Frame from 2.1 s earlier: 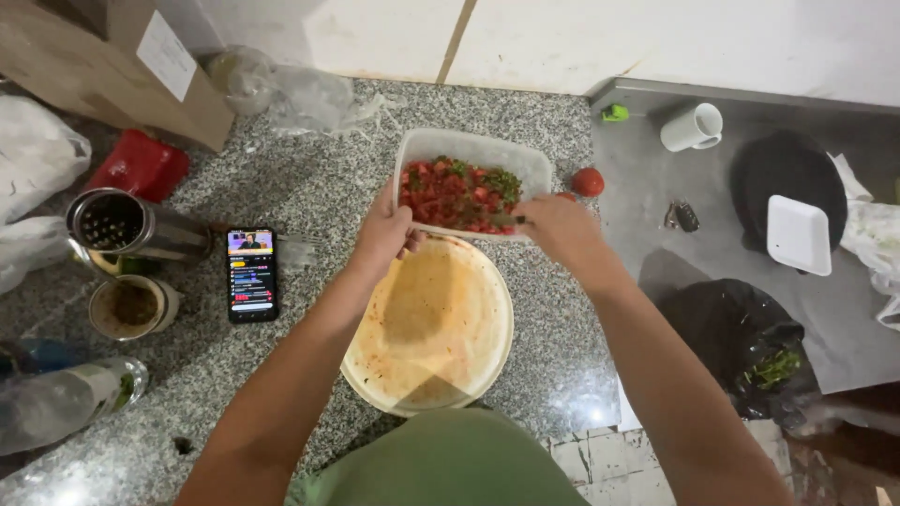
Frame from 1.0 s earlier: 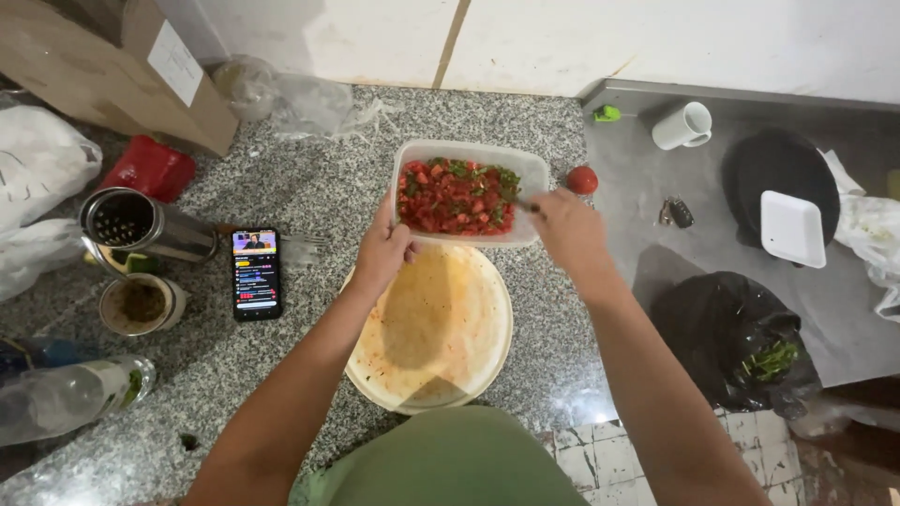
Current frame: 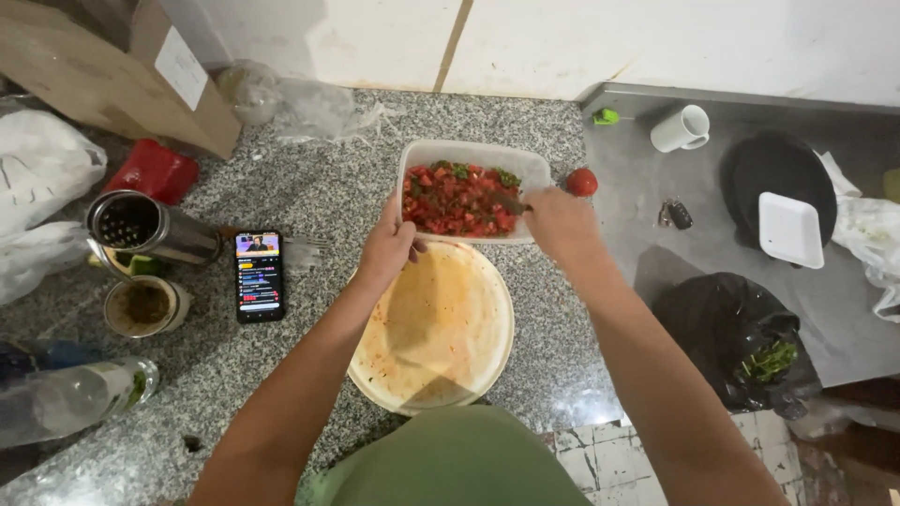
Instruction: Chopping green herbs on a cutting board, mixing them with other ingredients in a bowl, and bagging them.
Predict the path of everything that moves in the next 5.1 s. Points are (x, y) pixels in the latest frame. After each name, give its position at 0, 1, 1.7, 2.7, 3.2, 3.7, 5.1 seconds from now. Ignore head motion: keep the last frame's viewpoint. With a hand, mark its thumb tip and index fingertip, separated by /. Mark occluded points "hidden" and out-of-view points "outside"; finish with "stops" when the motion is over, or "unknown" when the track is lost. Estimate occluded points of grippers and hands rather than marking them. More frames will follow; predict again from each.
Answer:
kitchen knife: (515, 207) (483, 192) (531, 242) (538, 292) (569, 402) (676, 455) outside
left hand: (412, 220)/(403, 184) (413, 221)/(405, 185) (415, 219)/(404, 189) (360, 366)/(366, 344) (378, 386)/(385, 369) (447, 409)/(442, 404) (773, 352)/(775, 336)
right hand: (527, 214)/(527, 210) (495, 215)/(484, 201) (561, 270)/(544, 259) (554, 323)/(552, 304) (578, 448)/(571, 435) outside/(683, 483) (876, 422)/(880, 421)

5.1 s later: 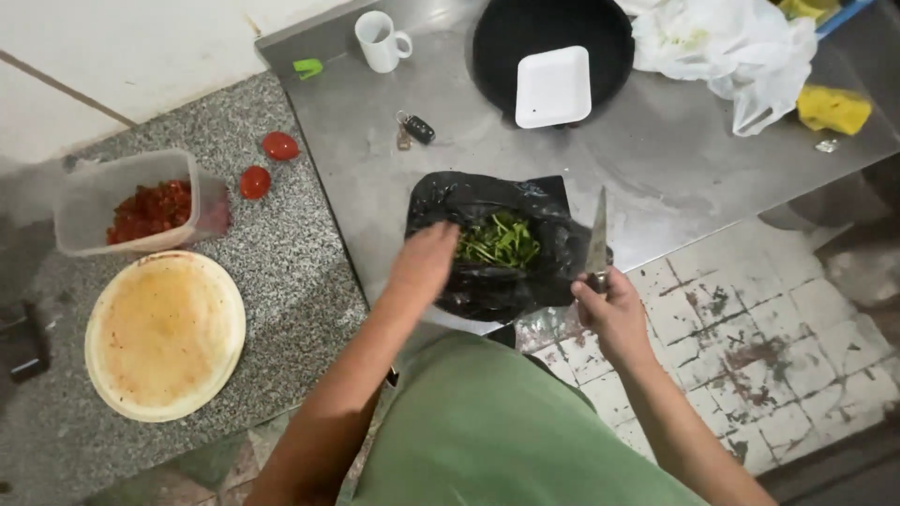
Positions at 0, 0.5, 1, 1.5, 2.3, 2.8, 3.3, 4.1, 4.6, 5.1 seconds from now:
kitchen knife: (598, 246) (543, 247) (534, 251) (509, 234) (561, 192) (553, 197) (507, 245) (534, 237) (564, 202) (602, 186)
black plastic bag: (495, 246) (493, 246) (488, 247) (491, 245) (485, 245) (482, 244) (489, 252) (480, 258) (489, 251) (491, 249)
bunch of basil: (498, 240) (498, 240) (498, 240) (498, 240) (498, 240) (498, 240) (503, 239) (497, 252) (512, 238) (535, 227)
left hand: (451, 249)/(457, 229) (470, 275)/(453, 243) (469, 249)/(468, 240) (488, 212)/(484, 210) (478, 283)/(481, 283) (467, 258)/(473, 233) (479, 256)/(471, 258) (450, 257)/(441, 258) (487, 230)/(478, 223) (477, 267)/(473, 234)
right hand: (573, 286)/(583, 284) (540, 281)/(544, 267) (542, 295)/(545, 281) (512, 267)/(524, 240) (555, 232)/(559, 217) (549, 233)/(552, 218) (521, 268)/(518, 250) (547, 278)/(543, 241) (542, 248)/(548, 227) (579, 219)/(585, 216)

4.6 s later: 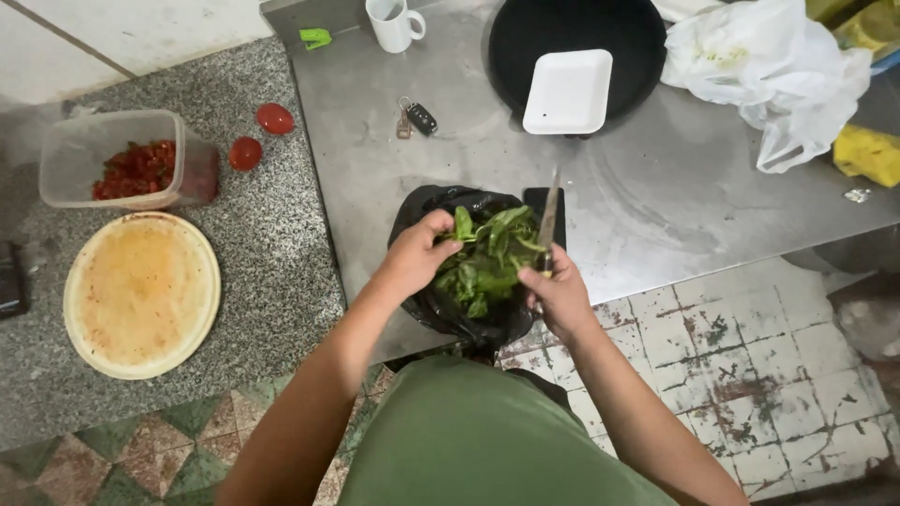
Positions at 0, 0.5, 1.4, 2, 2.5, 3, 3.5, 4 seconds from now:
kitchen knife: (548, 225) (589, 215) (727, 129) (768, 160) (803, 185) (697, 180) (619, 177) (592, 178)
bunch of basil: (488, 254) (508, 247) (560, 196) (627, 204) (636, 218) (608, 227) (516, 230) (497, 238)
left hand: (460, 244)/(453, 235) (445, 279)/(448, 245) (455, 322)/(458, 317) (475, 278)/(480, 277) (435, 255)/(446, 252) (448, 270)/(457, 260) (529, 237)/(523, 199) (502, 198)/(509, 195)
right hand: (517, 270)/(528, 248) (560, 245)/(568, 243) (652, 176)/(659, 178) (715, 204)/(706, 194) (713, 218)/(706, 199) (660, 230)/(670, 214) (574, 225)/(579, 221) (558, 229)/(565, 229)

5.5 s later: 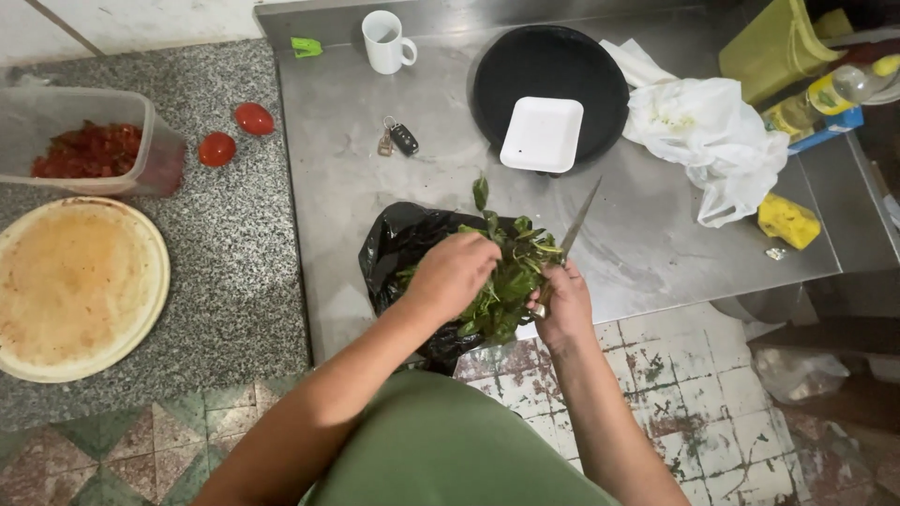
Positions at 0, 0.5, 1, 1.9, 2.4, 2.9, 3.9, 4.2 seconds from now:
kitchen knife: (572, 232) (595, 243) (618, 255) (614, 251) (596, 250) (586, 247) (581, 260) (580, 262)
bunch of basil: (503, 278) (502, 281) (515, 273) (518, 269) (510, 272) (502, 272) (486, 274) (486, 278)
dark basil sprig: hidden (333, 206) (316, 238) stops
pair of basil leaves: hidden hidden hidden hidden hidden hidden (248, 309) (210, 315)
left hand: (494, 263)/(500, 254) (325, 211)/(330, 194) (306, 244)/(303, 249) (466, 272)/(468, 250) (470, 277)/(476, 262) (487, 256)/(487, 244) (261, 312)/(253, 291) (233, 341)/(219, 297)
right hand: (539, 266)/(546, 265) (559, 276)/(562, 273) (583, 276)/(585, 280) (573, 274)/(576, 282) (559, 273)/(561, 280) (552, 270)/(554, 278) (547, 289)/(552, 292) (547, 293)/(550, 295)

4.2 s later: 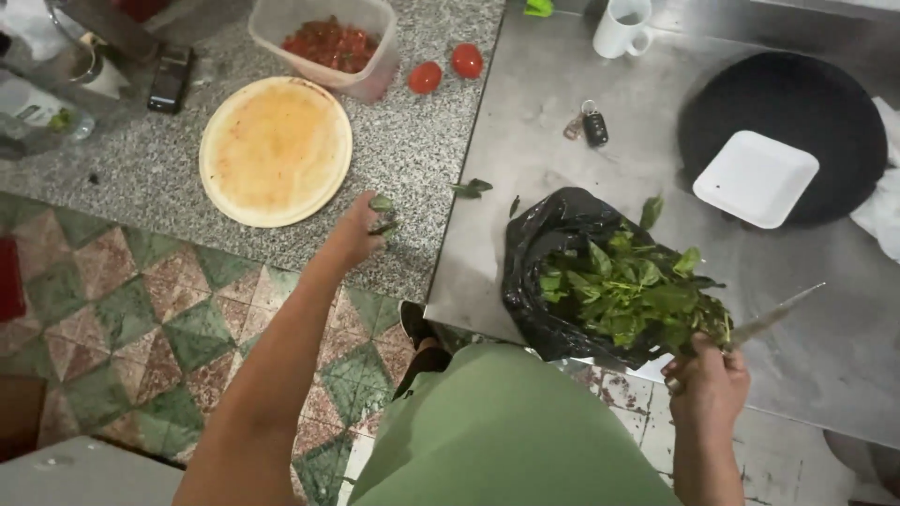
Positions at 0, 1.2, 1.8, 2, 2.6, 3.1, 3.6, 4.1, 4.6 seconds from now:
kitchen knife: (759, 323) (748, 322) (744, 320) (749, 324) (708, 292) (691, 300) (687, 298) (708, 317) (703, 311)
left hand: (379, 245)/(383, 203) (621, 269)/(629, 258) (593, 308)/(603, 274) (592, 291)/(591, 278) (599, 277)/(613, 267) (604, 277)/(596, 282) (584, 280)/(588, 279) (590, 282)/(604, 273) (599, 326)/(596, 302)
right hand: (701, 338)/(702, 340) (693, 331)/(694, 339) (689, 332)/(693, 336) (696, 338)/(699, 340) (675, 318)/(690, 309) (661, 329)/(676, 324) (661, 332)/(669, 326) (672, 341)/(680, 347) (667, 334)/(675, 350)

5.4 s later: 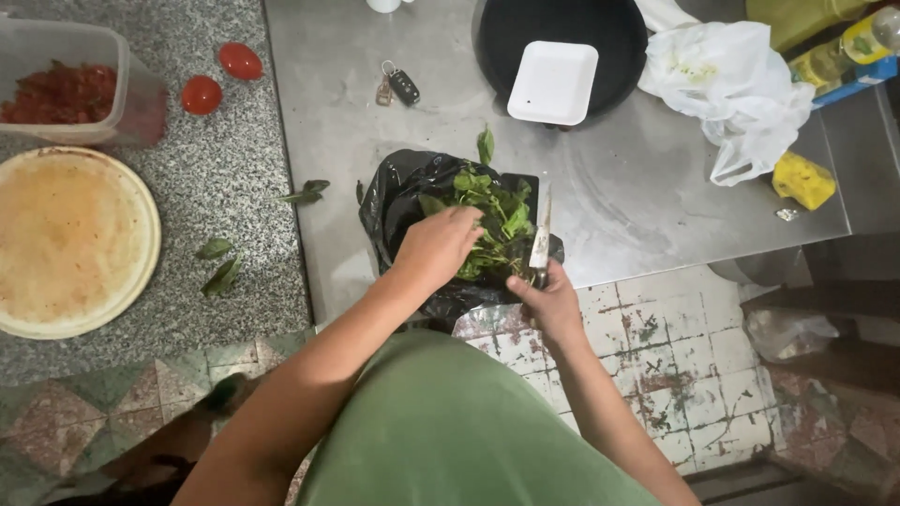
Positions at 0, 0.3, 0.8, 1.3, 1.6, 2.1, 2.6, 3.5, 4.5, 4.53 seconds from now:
kitchen knife: (540, 236) (527, 248) (520, 246) (521, 245) (512, 249) (514, 250) (507, 248) (536, 253) (567, 273) (567, 273)
bunch of basil: (492, 228) (489, 227) (482, 223) (479, 224) (476, 225) (470, 228) (472, 224) (481, 237) stops
small handful of basil leaves: hidden hidden hidden hidden hidden hidden hidden (385, 234) (286, 202) (282, 205)
left hand: (486, 233)/(480, 220) (487, 248)/(481, 238) (482, 245)/(475, 221) (473, 268)/(476, 254) (484, 244)/(472, 227) (474, 278)/(480, 263) (474, 268)/(476, 251) (409, 234)/(408, 226) (296, 203)/(283, 183) (294, 206)/(281, 184)
right hand: (506, 277)/(526, 270) (492, 288)/(513, 273) (490, 284)/(509, 268) (489, 286)/(509, 269) (482, 289)/(501, 271) (482, 290)/(500, 271) (476, 292)/(493, 269) (512, 291)/(530, 269) (539, 308)/(547, 288) (540, 308)/(548, 288)

